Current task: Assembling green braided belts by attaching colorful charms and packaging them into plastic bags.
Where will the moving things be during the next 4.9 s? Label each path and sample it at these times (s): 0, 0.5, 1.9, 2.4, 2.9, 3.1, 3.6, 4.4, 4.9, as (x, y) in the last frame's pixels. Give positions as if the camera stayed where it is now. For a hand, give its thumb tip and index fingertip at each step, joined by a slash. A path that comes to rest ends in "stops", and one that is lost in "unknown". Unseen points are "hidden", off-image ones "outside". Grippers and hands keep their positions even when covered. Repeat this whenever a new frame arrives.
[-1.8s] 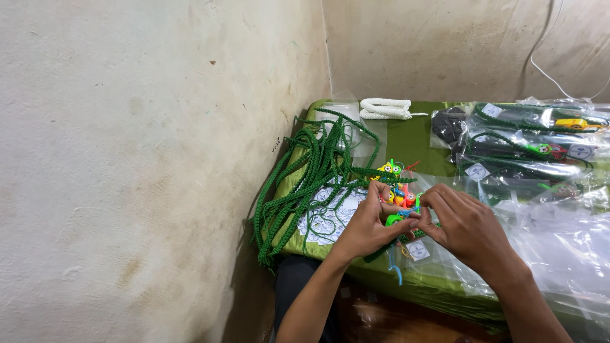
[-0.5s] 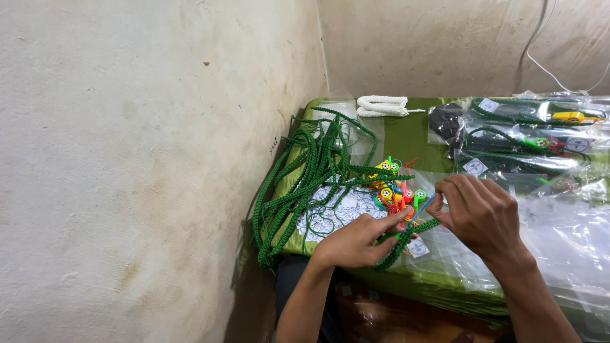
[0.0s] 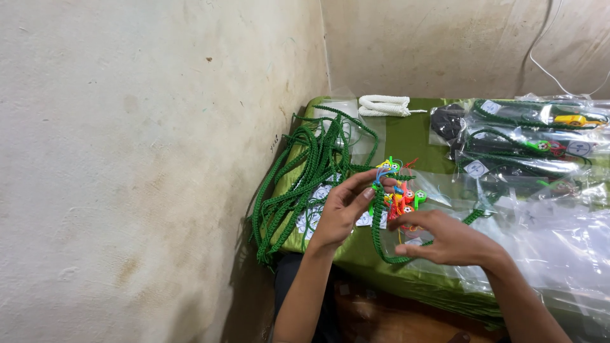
green braided cord with green whistle charm: (393, 259) (388, 195) (475, 212) (455, 235) (424, 209) (421, 206) (420, 198) (451, 193) (608, 191)
left hand: (374, 191)/(382, 169) (333, 172)/(327, 152) (415, 240)/(403, 175) (464, 267)/(457, 220) (433, 226)/(436, 190) (427, 221)/(428, 212) (425, 212)/(433, 213) (441, 223)/(450, 230) (463, 241)/(473, 246)
right hand: (394, 250)/(390, 230) (436, 239)/(423, 235) (480, 220)/(450, 235) (463, 188)/(427, 166) (430, 157)/(413, 138) (426, 156)/(411, 140) (430, 166)/(417, 155) (461, 168)/(440, 155) outside/(590, 147)

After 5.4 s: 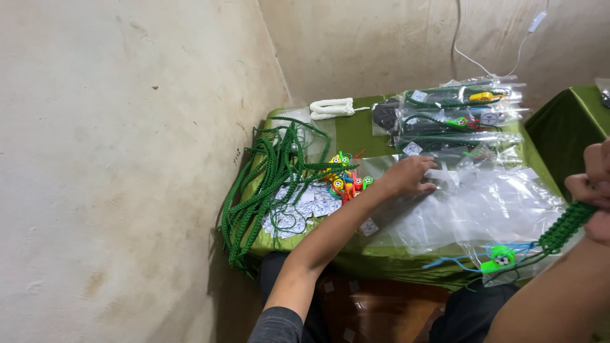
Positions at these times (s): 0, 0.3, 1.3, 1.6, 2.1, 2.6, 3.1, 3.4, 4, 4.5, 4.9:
green braided cord with green whistle charm: (546, 188) (585, 216) (481, 177) (460, 178) (407, 197) (435, 212) (435, 213) (434, 213) (433, 218) (409, 241) (401, 239)
clear plastic bag: (419, 200) (409, 184) (388, 188) (365, 205) (353, 245) (340, 243) (339, 244) (340, 245) (341, 242) (360, 261) (358, 259)
left hand: (437, 187)/(438, 167) (433, 169)/(426, 174) (381, 165)/(383, 165) (376, 183)/(377, 185) (365, 202)/(371, 201) (363, 228)/(365, 217) (364, 233)/(365, 221) (366, 232)/(366, 221) (365, 221)/(367, 218) (386, 256)/(387, 250) (390, 249)/(391, 240)

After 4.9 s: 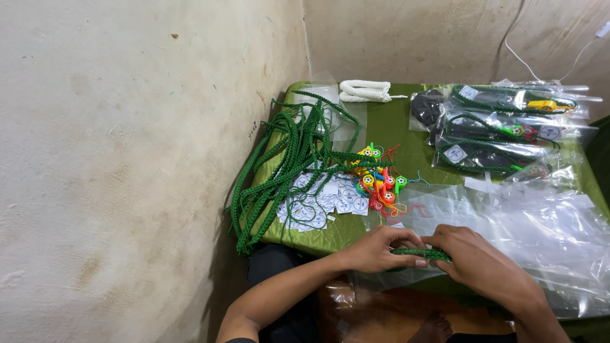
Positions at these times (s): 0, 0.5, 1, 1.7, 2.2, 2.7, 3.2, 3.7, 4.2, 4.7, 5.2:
green braided cord with green whistle charm: (434, 254) (460, 245) (437, 250) (432, 238) (411, 247) (408, 255) (405, 257) (401, 257) (408, 244) (401, 257) (388, 271)
clear plastic bag: (383, 270) (375, 266) (382, 273) (376, 268) (377, 268) (401, 258) (393, 261) (395, 261) (405, 246) (401, 257) (381, 278)
left hand: (424, 265)/(423, 254) (415, 243)/(416, 227) (426, 258)/(425, 250) (421, 254)/(423, 253) (419, 252)/(422, 241) (419, 236)/(425, 238) (412, 227)/(424, 226) (406, 220)/(418, 216) (420, 262)/(432, 224) (421, 261)/(426, 247) (415, 284)/(422, 269)
right hand: (432, 263)/(425, 256) (454, 255)/(448, 237) (443, 262)/(435, 237) (466, 244)/(464, 236) (458, 247)/(454, 216) (439, 232)/(429, 225) (429, 231)/(423, 222) (411, 243)/(412, 229) (433, 231)/(429, 225) (443, 249)/(434, 233) (460, 242)/(448, 233)

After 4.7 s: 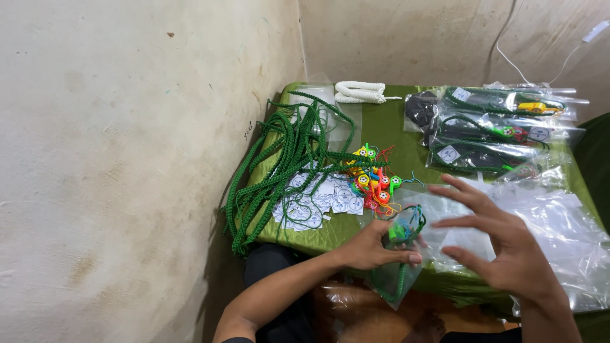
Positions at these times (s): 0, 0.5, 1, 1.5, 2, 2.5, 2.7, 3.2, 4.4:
green braided cord with green whistle charm: (397, 255) (384, 270) (384, 270) (383, 271) (389, 270) (387, 265) (385, 262) (373, 259) (385, 268)
clear plastic bag: (397, 255) (377, 276) (379, 277) (379, 276) (385, 275) (383, 270) (383, 265) (375, 262) (379, 273)
left hand: (417, 260)/(421, 246) (411, 282)/(417, 267) (418, 281)/(415, 263) (419, 284)/(408, 260) (419, 282)/(417, 268) (417, 275)/(414, 255) (411, 271)/(411, 249) (400, 268)/(413, 232) (408, 299)/(417, 256)
right hand: (440, 246)/(431, 231) (455, 240)/(443, 232) (438, 243)/(421, 236) (422, 260)/(410, 257) (454, 237)/(432, 229) (425, 249)/(423, 236) (443, 235)/(437, 211) (411, 243)/(411, 240) (439, 259)/(418, 258)

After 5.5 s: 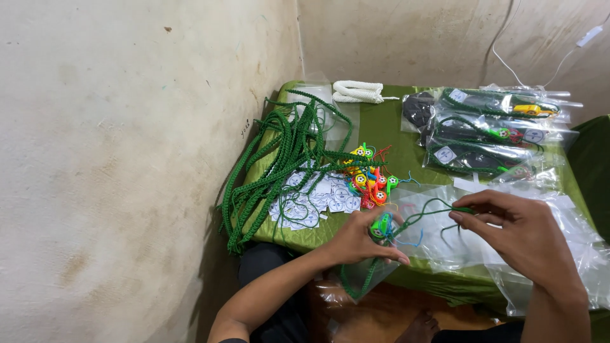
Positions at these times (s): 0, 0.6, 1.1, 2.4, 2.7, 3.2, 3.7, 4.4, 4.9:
green braided cord with green whistle charm: (374, 252) (376, 256) (384, 258) (392, 260) (391, 261) (393, 261) (391, 261) (391, 259) (390, 255)
clear plastic bag: (368, 260) (370, 262) (378, 262) (387, 265) stops
left hand: (404, 267)/(403, 230) (407, 271)/(408, 233) (410, 278)/(408, 242) (409, 290)/(405, 250) (407, 291)/(407, 250) (408, 290)/(412, 249) (409, 289)/(407, 248) (407, 283)/(407, 244) (408, 281)/(409, 241)
right hand: (452, 219)/(453, 210) (454, 224)/(455, 227) (461, 232)/(453, 234) (433, 235)/(427, 240) (437, 254)/(426, 242) (441, 250)/(429, 246) (408, 263)/(401, 251) (414, 278)/(412, 244) (418, 261)/(419, 254)

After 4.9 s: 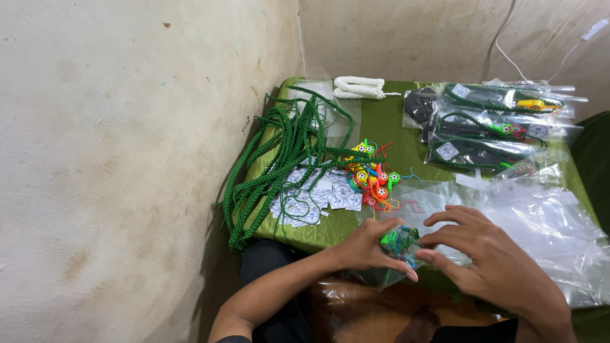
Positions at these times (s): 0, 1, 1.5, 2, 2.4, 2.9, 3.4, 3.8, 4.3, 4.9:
green braided cord with green whistle charm: (392, 252) (393, 242) (329, 196) (331, 204) (348, 221) (365, 233) (371, 245) (372, 242) (404, 237) (392, 198)
clear plastic bag: (387, 259) (393, 242) (329, 187) (332, 194) (350, 216) (370, 231) (376, 241) (377, 239) (404, 235) (396, 193)
small white paper label: hidden hidden (353, 201) (354, 200) (407, 151) (403, 209) (408, 227) (386, 237) (394, 272) (377, 239)
left hand: (411, 278)/(411, 238) (407, 263)/(416, 246) (345, 202)/(351, 189) (344, 213)/(347, 194) (358, 240)/(363, 216) (371, 260)/(377, 227) (377, 268)/(385, 234) (378, 268)/(384, 231) (383, 264)/(391, 237) (368, 226)/(378, 208)
right hand: (420, 258)/(421, 251) (434, 219)/(428, 211) (367, 205)/(365, 200) (363, 199)/(361, 194) (416, 156)/(411, 148) (416, 206)/(406, 197) (425, 220)/(416, 226) (418, 239)/(409, 230) (413, 201)/(415, 203) (408, 193)/(411, 191)

